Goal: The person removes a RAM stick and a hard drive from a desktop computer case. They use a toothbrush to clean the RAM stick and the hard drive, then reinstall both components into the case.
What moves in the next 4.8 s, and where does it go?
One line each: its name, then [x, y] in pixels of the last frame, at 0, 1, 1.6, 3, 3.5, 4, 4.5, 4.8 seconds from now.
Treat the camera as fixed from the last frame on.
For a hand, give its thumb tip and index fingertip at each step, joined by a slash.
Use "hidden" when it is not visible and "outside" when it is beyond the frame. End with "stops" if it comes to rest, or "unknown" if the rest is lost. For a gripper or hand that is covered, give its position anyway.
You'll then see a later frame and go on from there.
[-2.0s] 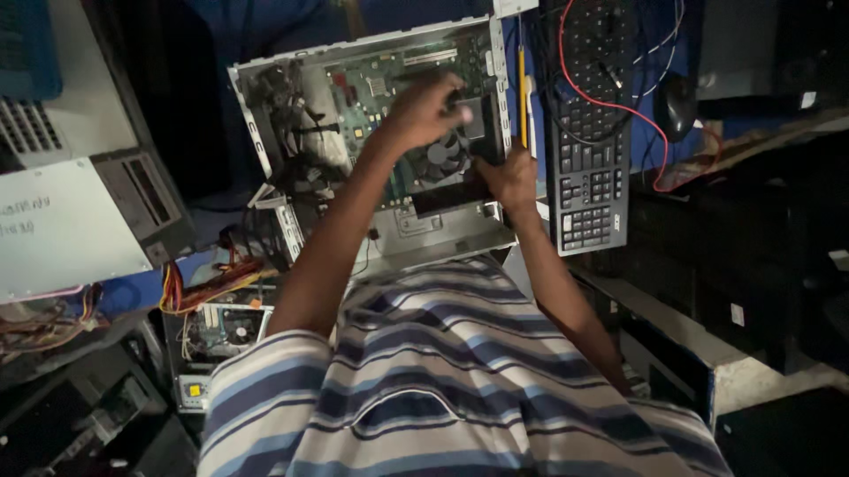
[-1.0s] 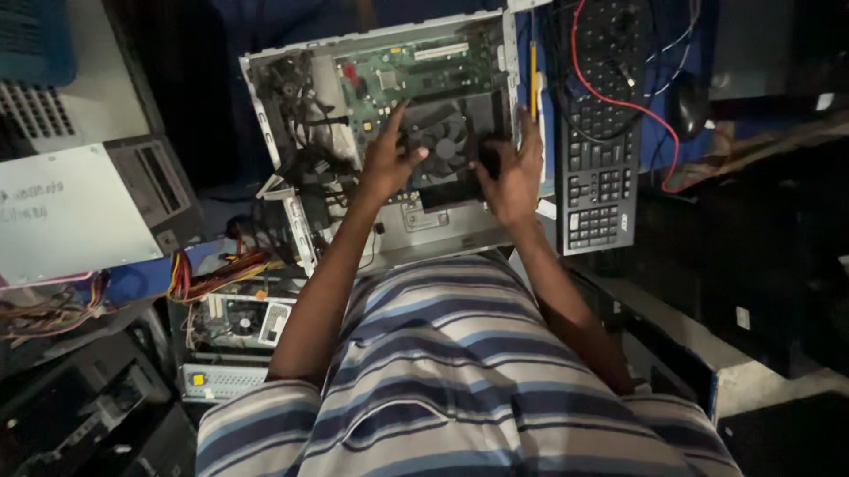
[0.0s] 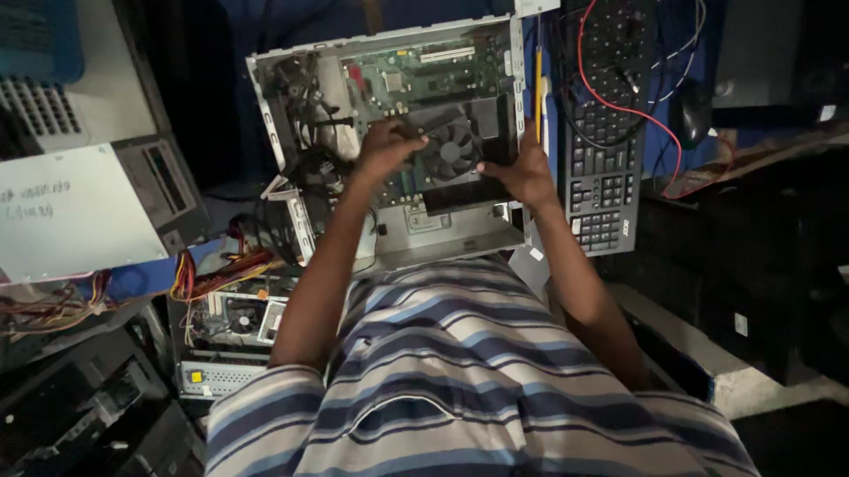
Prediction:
white and blue toothbrush: [545, 115] [545, 115] [545, 115] [545, 115] [545, 115] [545, 115] [522, 137] [530, 141]
left hand: [423, 143]/[407, 130] [440, 212]/[423, 135] [435, 212]/[419, 140] [374, 220]/[378, 199] outside outside outside outside
right hand: [477, 170]/[513, 116] [483, 207]/[486, 123] [475, 190]/[483, 126] [508, 187]/[539, 159] [508, 189]/[533, 167] [497, 183]/[516, 160] [529, 167]/[538, 167] [529, 168]/[539, 168]

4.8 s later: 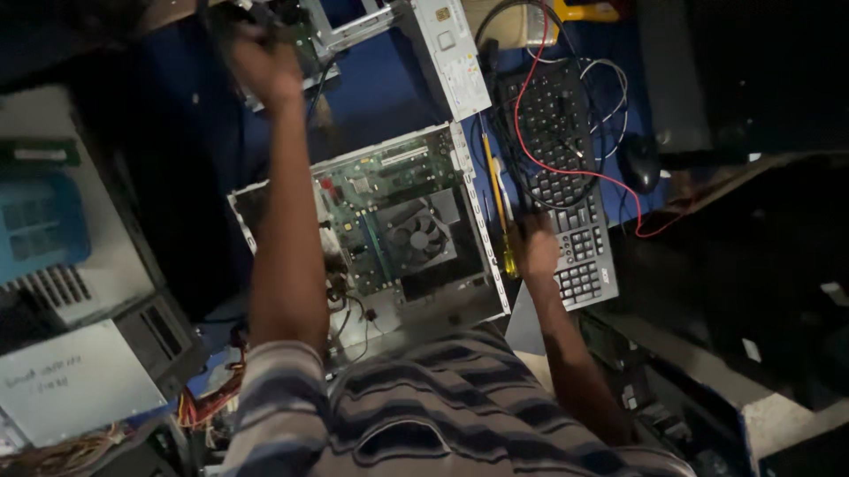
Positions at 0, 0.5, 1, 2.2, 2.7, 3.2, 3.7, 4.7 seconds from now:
blue RAM stick: hidden [329, 268] [254, 333] [377, 439] [367, 469] [365, 471] outside outside
white and blue toothbrush: [509, 203] [446, 283] [394, 367] [453, 402] [468, 409] [445, 432] [476, 460] [457, 441]
left hand: [280, 26]/[268, 26] [330, 257]/[318, 255] [262, 328]/[252, 318] [373, 427]/[370, 423] [359, 454]/[357, 457] [351, 452]/[347, 459] outside outside
right hand: [513, 224]/[523, 222] [445, 286]/[448, 284] [389, 363]/[393, 358] [457, 389]/[453, 383] [478, 397]/[470, 395] [459, 416]/[445, 408] [479, 437]/[475, 426] [476, 431]/[465, 426]

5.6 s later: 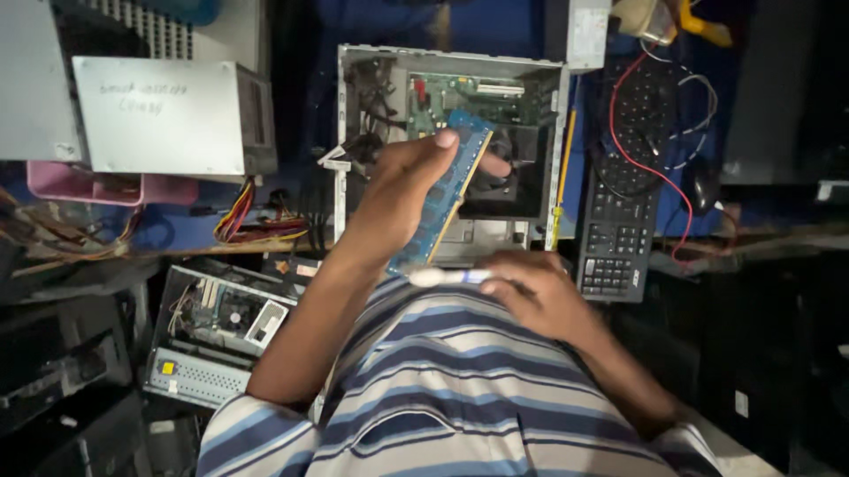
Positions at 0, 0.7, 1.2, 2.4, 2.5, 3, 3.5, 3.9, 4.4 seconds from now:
blue RAM stick: [443, 193] [444, 205] [433, 219] [451, 214] [450, 211] [456, 178] [482, 211] [482, 244] [467, 174]
white and blue toothbrush: [480, 276] [536, 211] [497, 249] [525, 220] [500, 253] [582, 230] [602, 159] [596, 170] [492, 262]
left hand: [454, 132]/[496, 167] [454, 162]/[496, 175] [435, 160]/[453, 200] [460, 158]/[432, 184] [458, 153]/[431, 181] [433, 167]/[424, 156] [474, 250]/[467, 248] [459, 253]/[466, 270] [467, 146]/[446, 168]
right hand: [494, 278]/[493, 265] [540, 225]/[529, 222] [511, 253]/[506, 245] [531, 236]/[523, 234] [518, 259]/[510, 258] [524, 248]/[525, 251] [540, 186]/[539, 196] [535, 198]/[536, 210] [494, 256]/[497, 260]

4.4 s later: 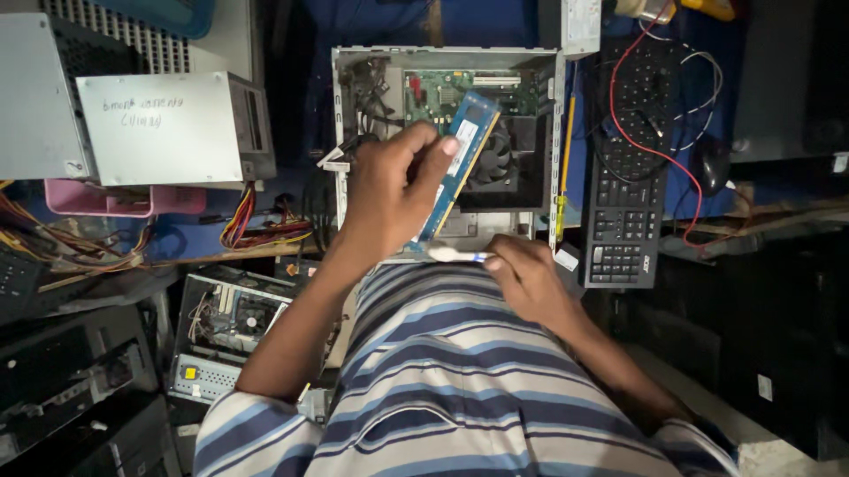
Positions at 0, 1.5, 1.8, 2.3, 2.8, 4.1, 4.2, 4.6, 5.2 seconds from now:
blue RAM stick: [454, 172] [461, 186] [466, 192] [455, 238] [413, 158] [455, 260] [447, 272] [480, 171] [469, 247]
white and blue toothbrush: [487, 258] [548, 190] [525, 212] [563, 212] [529, 245] [567, 196] [549, 196] [600, 203] [553, 197]
left hand: [451, 144]/[433, 167] [463, 157]/[447, 178] [464, 164]/[446, 186] [459, 223]/[442, 229] [396, 123]/[408, 139] [460, 258]/[457, 249] [452, 273]/[445, 268] [438, 206]/[455, 185] [467, 256]/[470, 244]
right hand: [488, 253]/[492, 257] [551, 205]/[545, 223] [537, 227]/[531, 232] [568, 215]/[565, 237] [529, 248]/[527, 250] [519, 225]/[525, 213] [512, 243]/[512, 211] [525, 217]/[524, 222] [550, 199]/[537, 215]

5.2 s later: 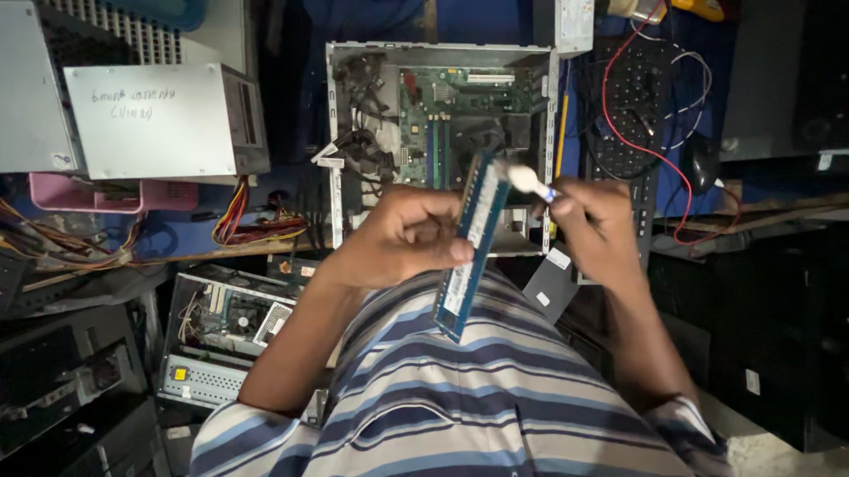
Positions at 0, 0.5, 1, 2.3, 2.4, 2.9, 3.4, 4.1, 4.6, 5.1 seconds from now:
blue RAM stick: [471, 246] [456, 219] [494, 218] [412, 153] [406, 163] [403, 176] [403, 183] [419, 167] stops
white and blue toothbrush: [553, 197] [534, 222] [607, 191] [629, 115] [605, 148] [572, 164] stops
left hand: [469, 256]/[472, 243] [455, 239]/[454, 231] [438, 220]/[450, 210] [388, 197]/[387, 191] [389, 198]/[389, 190] [390, 203]/[390, 200] [400, 210]/[399, 205] [418, 195]/[414, 195] [419, 189]/[417, 188] [419, 188]/[415, 185]
right hand: [550, 200]/[537, 216] [533, 223]/[531, 239] [539, 206]/[542, 203] [631, 148]/[634, 133] [606, 171]/[613, 150] [562, 189]/[575, 184] [580, 182]/[578, 179] [448, 239]/[449, 203] stops

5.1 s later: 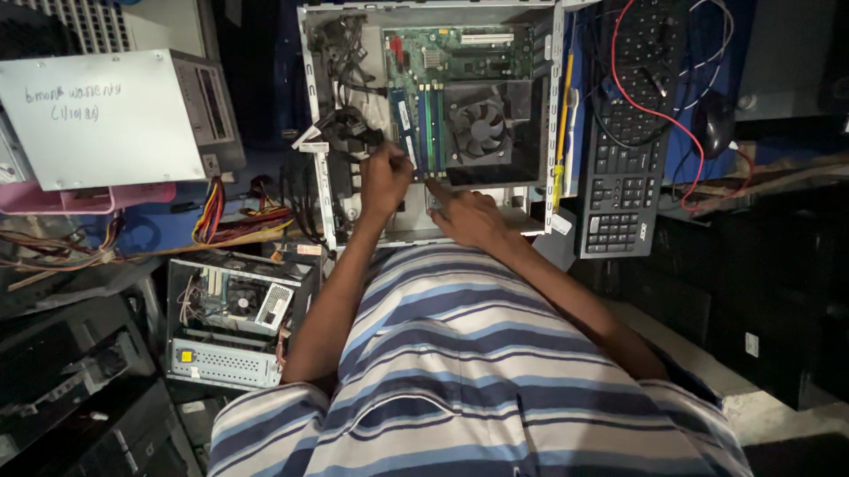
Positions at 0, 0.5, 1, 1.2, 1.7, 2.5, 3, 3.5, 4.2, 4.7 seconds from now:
left hand: [404, 159]/[400, 156] [407, 158]/[403, 157] [409, 158]/[403, 156] [410, 159]/[404, 156] [415, 158]/[405, 158] [417, 160]/[405, 155] [422, 163]/[412, 160] [413, 156]/[414, 153] stops
right hand: [432, 214]/[430, 176] [430, 212]/[427, 181] [431, 214]/[426, 182] [430, 212]/[425, 181] [449, 118]/[433, 90] [435, 110]/[413, 73] [431, 112]/[408, 91] [418, 91]/[415, 86] [421, 100]/[417, 91] [416, 99]/[417, 89]

